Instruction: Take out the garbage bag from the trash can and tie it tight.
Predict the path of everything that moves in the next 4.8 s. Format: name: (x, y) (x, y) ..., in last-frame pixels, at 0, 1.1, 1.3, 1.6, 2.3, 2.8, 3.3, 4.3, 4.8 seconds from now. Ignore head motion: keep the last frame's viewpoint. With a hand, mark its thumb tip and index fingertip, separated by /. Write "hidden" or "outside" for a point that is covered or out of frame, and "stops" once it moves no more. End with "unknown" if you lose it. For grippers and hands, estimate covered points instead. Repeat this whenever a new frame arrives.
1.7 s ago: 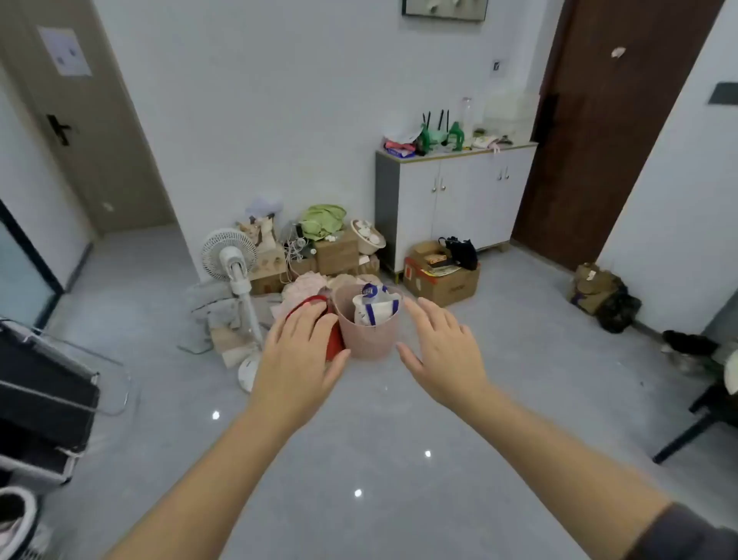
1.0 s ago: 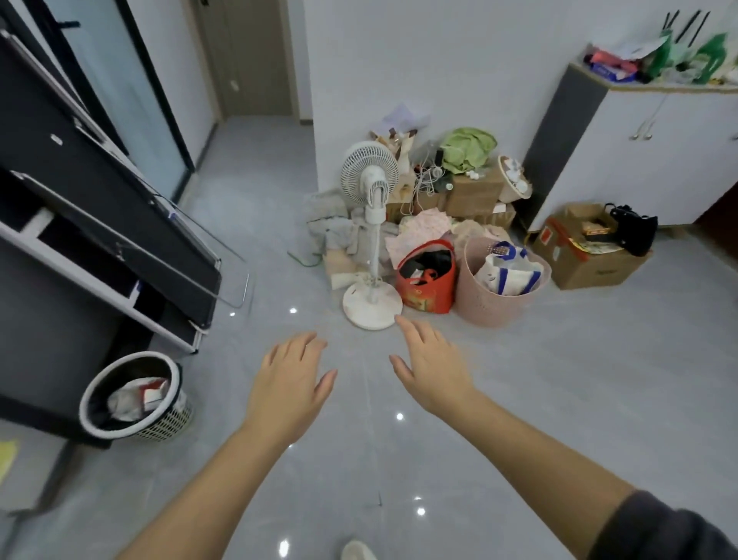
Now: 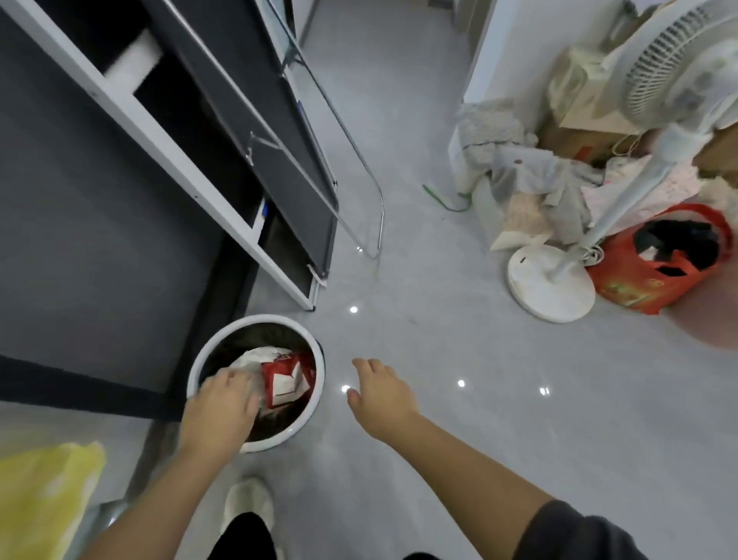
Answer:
white plastic trash can rim ring: (256, 382) (291, 358) (354, 346) (395, 366) (386, 378) stops
left hand: (251, 396)/(248, 388) (226, 341)/(227, 346) (299, 324)/(299, 324) (351, 353)/(342, 343) (358, 386)/(349, 380) (334, 359)/(344, 354) (200, 348)/(204, 343) unknown
right hand: (352, 384)/(357, 358) (356, 341)/(355, 337) (411, 347)/(409, 344) (441, 368)/(442, 367) (419, 381)/(425, 371) (363, 362)/(361, 357) (313, 346)/(310, 358) (316, 324)/(313, 327) (313, 324)/(309, 329)

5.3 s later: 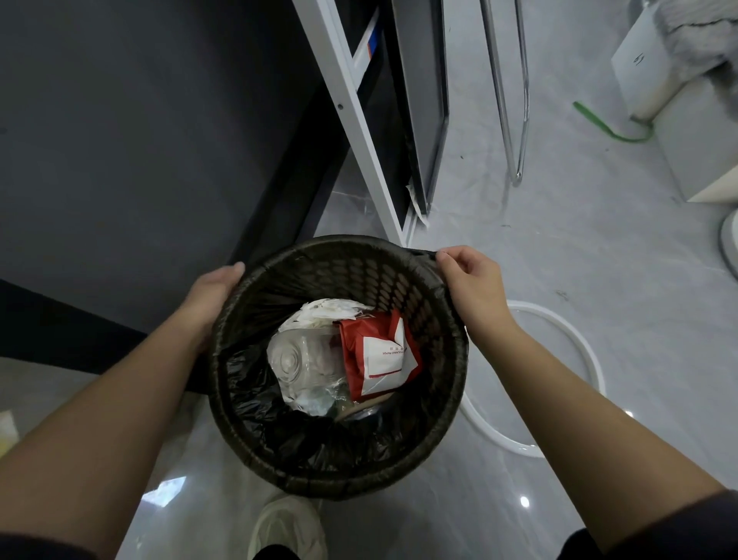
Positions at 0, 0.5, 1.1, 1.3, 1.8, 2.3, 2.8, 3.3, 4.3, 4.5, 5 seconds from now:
black garbage bag with trash: (338, 365) (334, 356) (333, 355) (333, 374) (329, 379) (330, 379) (327, 381) (333, 376) (326, 390) (323, 370) (329, 365)
left hand: (247, 265)/(257, 272) (248, 244)/(243, 259) (232, 243)/(228, 243) (221, 315)/(208, 304) (186, 309)/(181, 333) (186, 404)/(206, 395) (198, 343)/(209, 356) (310, 344)/(317, 333) (323, 387)/(317, 369) (267, 347)/(253, 352) (210, 350)/(228, 357)
right hand: (440, 251)/(430, 259) (420, 246)/(419, 254) (434, 251)/(437, 264) (425, 306)/(448, 314) (457, 293)/(445, 313) (464, 350)/(449, 353) (442, 323)/(428, 322) (365, 323)/(358, 286) (318, 392)/(317, 374) (328, 357)/(325, 367) (330, 311)/(325, 321)

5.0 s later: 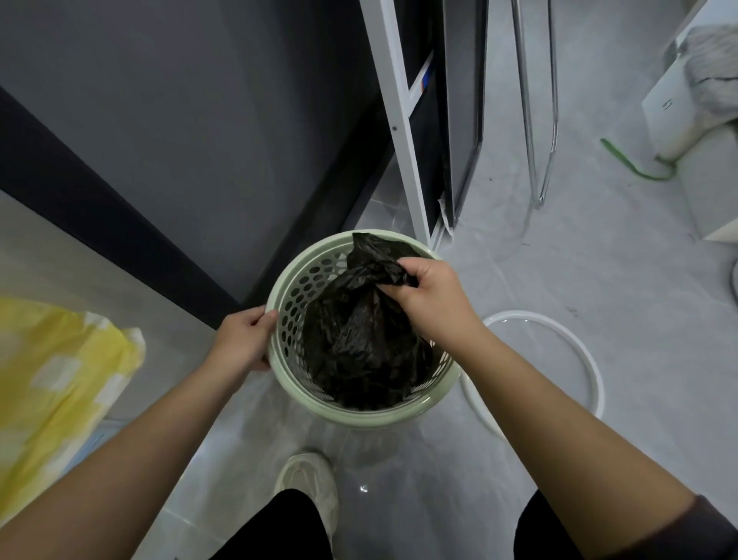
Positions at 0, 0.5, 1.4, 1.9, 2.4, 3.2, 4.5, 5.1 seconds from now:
white plastic trash can rim ring: (533, 379) (533, 379) (533, 379) (533, 379) (530, 380) (586, 339) (357, 318) (348, 312)
black garbage bag with trash: (367, 328) (380, 283) outside (733, 364) (704, 392) (721, 390) (546, 344) (535, 353)
left hand: (274, 308)/(288, 314) (271, 308)/(275, 324) (351, 292)/(336, 276) (516, 355)/(510, 361) (502, 390)/(479, 389) (558, 288)/(557, 278) (284, 266)/(268, 270) (282, 272)/(263, 270)
right hand: (375, 282)/(374, 286) (418, 179)/(414, 194) outside outside outside/(736, 357) outside (595, 297)/(600, 304) (561, 307)/(566, 321)

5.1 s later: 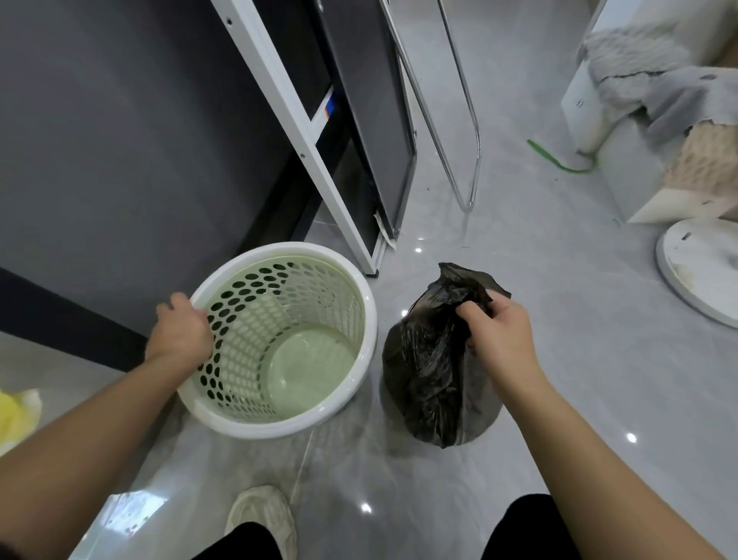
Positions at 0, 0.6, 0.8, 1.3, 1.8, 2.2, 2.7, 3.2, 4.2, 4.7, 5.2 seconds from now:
black garbage bag with trash: (444, 358) (466, 368) (456, 374) (446, 370) (460, 378) (457, 401) (457, 402) (448, 387) (438, 391) (482, 386) (480, 396)
left hand: (202, 308)/(185, 309) (441, 334)/(453, 330) (444, 321)/(459, 321) (426, 309)/(455, 294) (440, 330)/(436, 325) (487, 343)/(490, 337) (441, 339)/(444, 344) (441, 321)/(457, 313) (442, 332)/(467, 322) (525, 358)/(509, 342) (510, 327)/(519, 329)
right hand: (461, 310)/(469, 322) (499, 327)/(494, 336) (473, 344)/(474, 345) (462, 351)/(455, 352) (500, 358)/(488, 347) (489, 364)/(485, 365) (485, 358)/(484, 357) (474, 351)/(470, 351) (472, 346)/(467, 341) (490, 303)/(486, 310) (518, 374)/(511, 348)

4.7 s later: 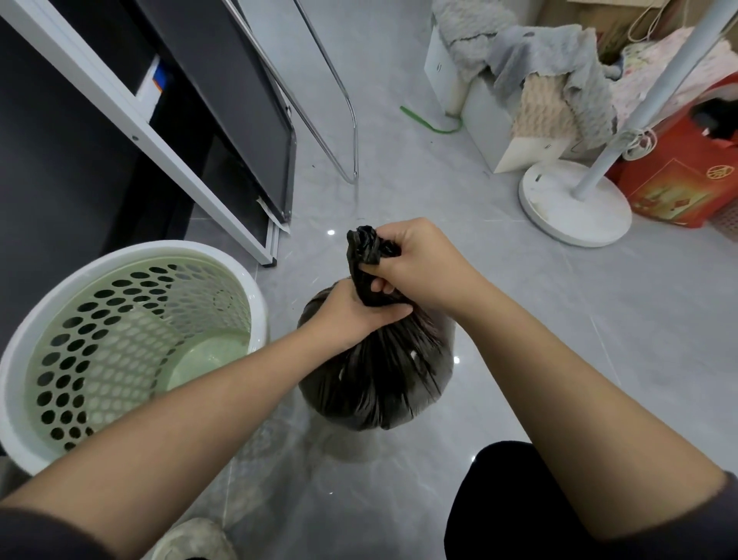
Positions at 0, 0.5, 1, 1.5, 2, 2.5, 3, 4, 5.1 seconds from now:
black garbage bag with trash: (377, 346) (382, 357) (379, 330) (361, 345) (371, 333) (366, 338) (369, 349) (355, 347) (347, 352)
left hand: (412, 310)/(397, 298) (396, 284)/(406, 284) (369, 262)/(376, 267) (374, 264)/(370, 273) (378, 256)/(372, 265) (382, 257)/(377, 266) (376, 264)/(373, 271) (373, 260)/(368, 268) (368, 263)/(364, 272)
right hand: (367, 263)/(365, 271) (409, 326)/(400, 304) (378, 314)/(380, 302) (370, 320)/(392, 307) (370, 319)/(389, 289) (375, 315)/(398, 297) (359, 323)/(391, 312) (363, 316)/(379, 302) (354, 323)/(372, 303)

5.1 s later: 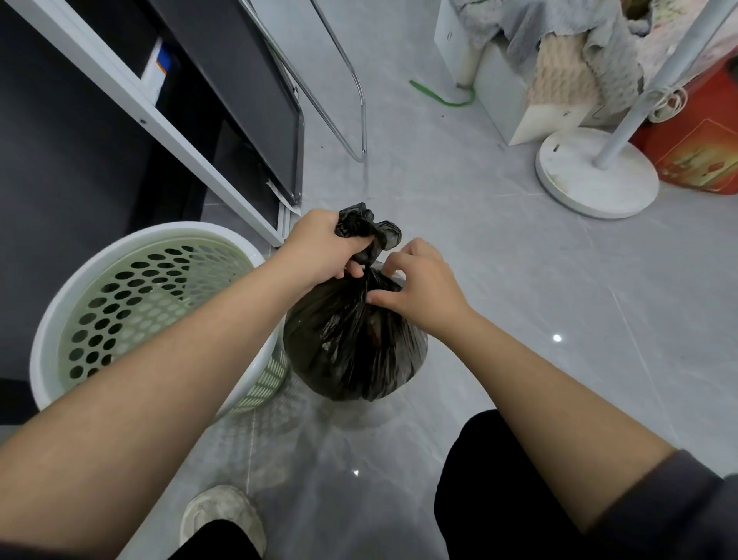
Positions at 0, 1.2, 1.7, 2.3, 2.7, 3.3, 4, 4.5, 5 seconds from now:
black garbage bag with trash: (355, 324) (376, 329) (340, 340) (369, 337) (354, 300) (344, 298) (350, 299) (355, 320) (354, 329)
left hand: (373, 235)/(369, 244) (350, 225)/(341, 237) (353, 273)/(344, 276) (345, 298)/(351, 309) (382, 299)/(396, 323) (379, 292)/(395, 299) (380, 292)/(384, 282) (336, 267)/(353, 259) (350, 276)/(364, 247)
right hand: (362, 296)/(379, 277) (362, 275)/(371, 298) (341, 319)/(354, 328) (368, 299)/(391, 316) (376, 274)/(371, 286) (371, 266)/(357, 277) (373, 266)/(361, 272) (358, 264)/(351, 265) (359, 280)/(362, 282)

